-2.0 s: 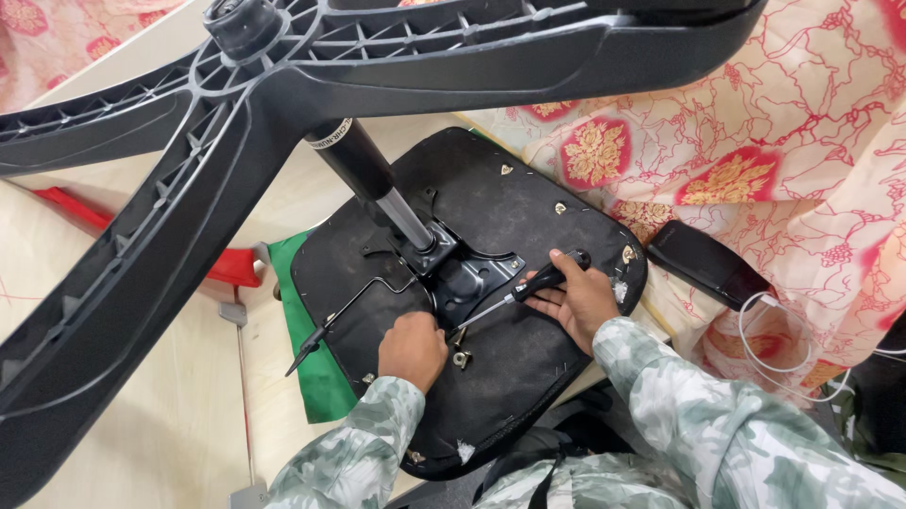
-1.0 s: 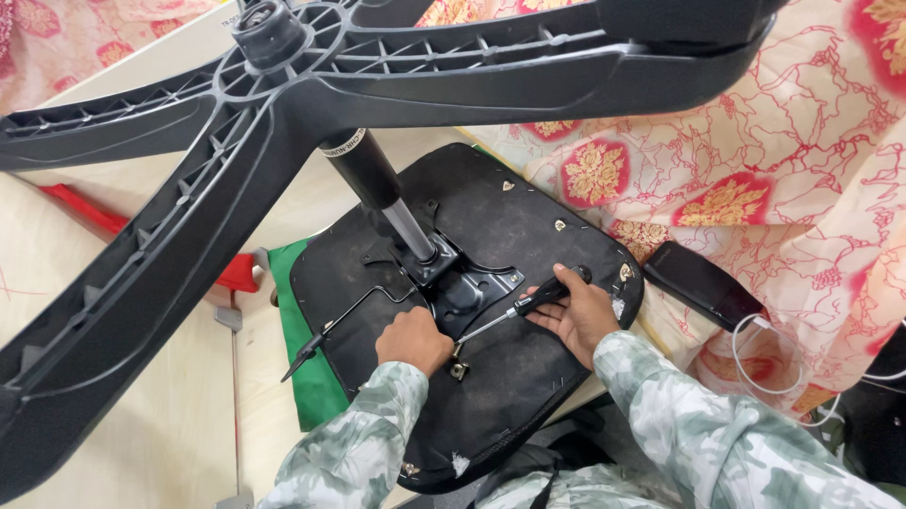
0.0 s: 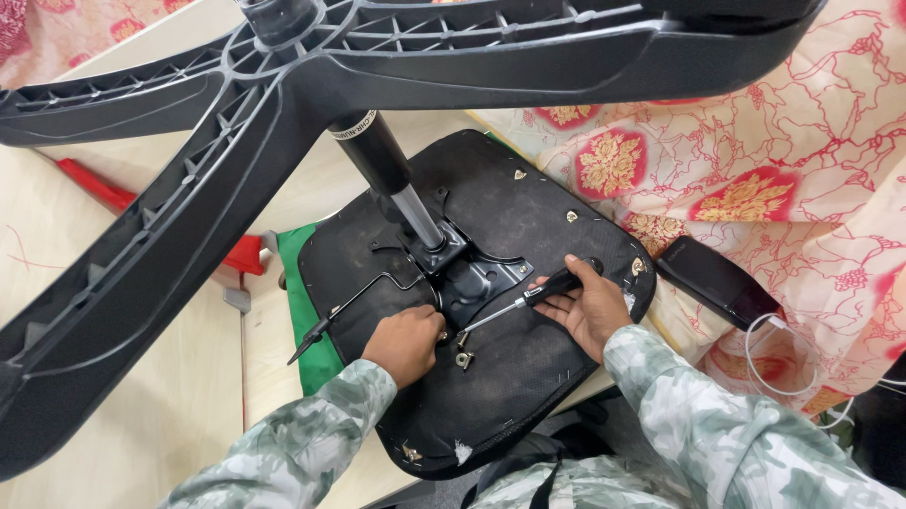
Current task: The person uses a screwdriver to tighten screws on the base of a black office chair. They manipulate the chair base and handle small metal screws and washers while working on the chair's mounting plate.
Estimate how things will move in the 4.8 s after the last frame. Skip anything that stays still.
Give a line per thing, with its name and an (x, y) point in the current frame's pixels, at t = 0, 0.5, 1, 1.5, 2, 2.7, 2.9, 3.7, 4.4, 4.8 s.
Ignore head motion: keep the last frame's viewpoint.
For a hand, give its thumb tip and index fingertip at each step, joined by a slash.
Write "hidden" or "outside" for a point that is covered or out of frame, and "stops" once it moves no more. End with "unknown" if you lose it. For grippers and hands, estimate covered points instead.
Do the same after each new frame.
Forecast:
left hand: (432, 336)/(434, 333) (441, 329)/(441, 335) (441, 331)/(437, 332) (453, 331)/(452, 327) (458, 344)/(445, 322) (457, 302)/(437, 309) (454, 293)/(440, 307) (447, 289)/(441, 307) (447, 310)/(441, 315) (446, 305)/(436, 284)
right hand: (572, 257)/(552, 278) (575, 255)/(555, 273) (571, 259)/(554, 277) (578, 256)/(561, 273) (583, 254)/(567, 273) stops

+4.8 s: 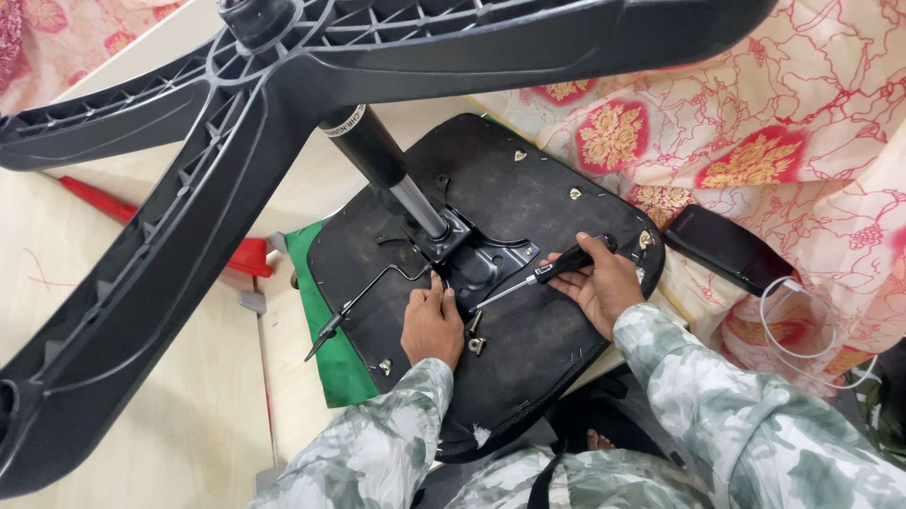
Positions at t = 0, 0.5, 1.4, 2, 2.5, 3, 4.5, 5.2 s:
black-handled screwdriver: (544, 273) (546, 269) (389, 274) (308, 278) (304, 280) (295, 270) stops
small metal screw: hidden hidden hidden (361, 312) (365, 310) (366, 302) (373, 298) (371, 295)
left hand: (449, 292)/(438, 272) (442, 296)/(436, 278) (336, 334)/(336, 325) (349, 312)/(353, 305) (363, 309)/(362, 303) (370, 302)/(367, 295) (370, 297)/(375, 290) (370, 298)/(374, 291)
right hand: (584, 235)/(570, 252) (591, 235)/(569, 250) (400, 248)/(402, 252) (292, 262)/(310, 256) (285, 260)/(306, 256) (271, 262)/(297, 248) (274, 259)/(293, 247) (269, 263)/(288, 249)

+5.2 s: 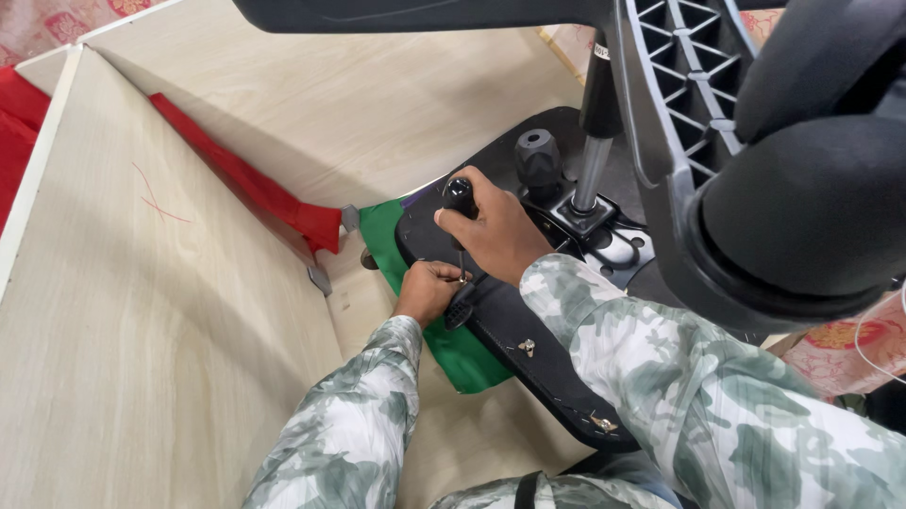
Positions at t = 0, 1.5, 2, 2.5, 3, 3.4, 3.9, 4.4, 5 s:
right hand: (442, 216)/(454, 204) (421, 192)/(422, 206) (419, 176)/(413, 208) (416, 193)/(429, 199) (444, 171)/(426, 189) (414, 209)/(444, 212) (414, 177)/(424, 217) (420, 194)/(448, 210) (421, 176)/(437, 212)

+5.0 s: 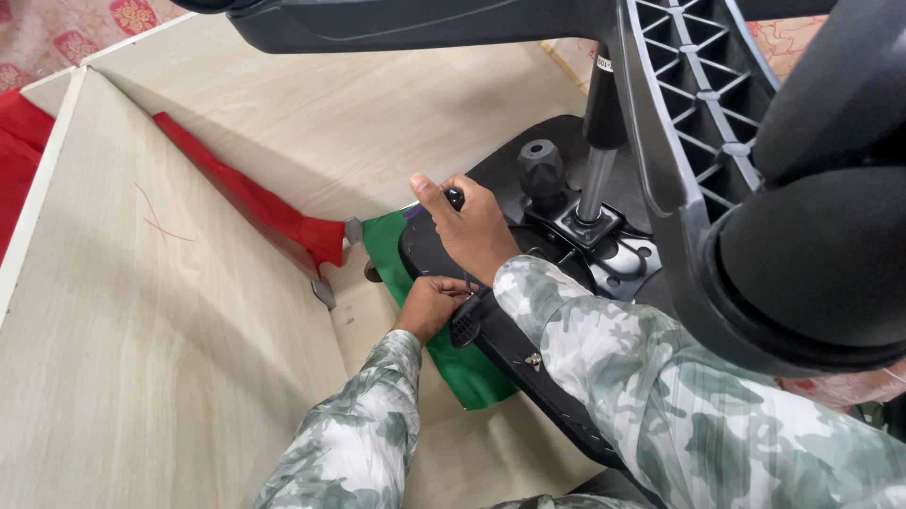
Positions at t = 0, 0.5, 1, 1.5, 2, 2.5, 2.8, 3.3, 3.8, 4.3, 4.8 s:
black-handled screwdriver: (459, 230) (451, 236) (455, 236) (453, 237) (458, 235) (446, 227) (439, 242) (448, 234) (444, 226) (456, 239) (469, 236)
right hand: (424, 189)/(440, 224) (430, 180)/(427, 207) (430, 189)/(421, 206) (433, 175)/(426, 204) (418, 198)/(424, 213) (437, 171)/(428, 206) (403, 197)/(411, 224) (432, 190)/(426, 207) (442, 170)/(435, 213) (429, 197)/(460, 217) (443, 165)/(448, 210)

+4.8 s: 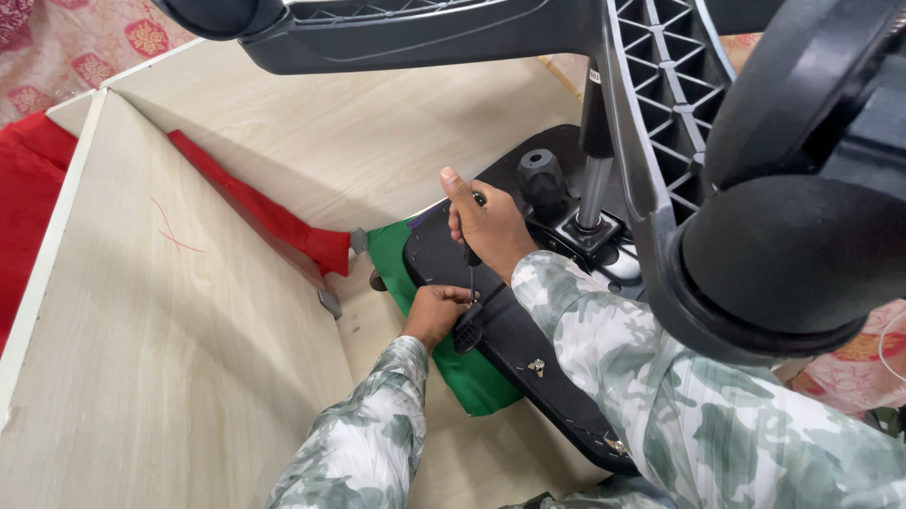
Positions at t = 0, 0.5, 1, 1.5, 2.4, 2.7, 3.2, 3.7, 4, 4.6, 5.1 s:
black-handled screwdriver: (473, 245) (456, 255) (460, 242) (454, 258) (446, 254) (455, 245) (452, 241) (470, 247) (469, 248) (462, 251) (448, 233)
right hand: (447, 177)/(452, 220) (418, 222)/(434, 239) (425, 186)/(434, 222) (410, 226)/(429, 239) (417, 217)/(421, 234) (420, 217)/(424, 226) (439, 186)/(434, 203) (453, 201)/(451, 221) (444, 188)/(449, 238) (433, 210)/(451, 223) (442, 181)/(432, 221)

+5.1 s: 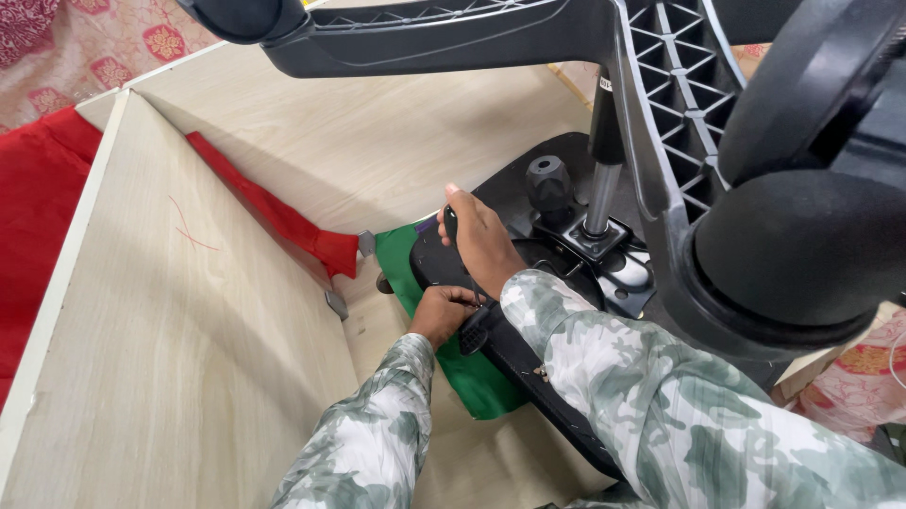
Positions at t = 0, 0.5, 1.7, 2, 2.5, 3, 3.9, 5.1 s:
black-handled screwdriver: (456, 236) (465, 257) (462, 258) (463, 246) (466, 248) (457, 253) (462, 257) (473, 251)
right hand: (451, 184)/(441, 223) (436, 222)/(445, 230) (423, 234)/(449, 241) (421, 210)/(436, 246) (452, 205)/(450, 226) (434, 217)/(423, 238) (426, 236)/(440, 241) (444, 202)/(457, 237)

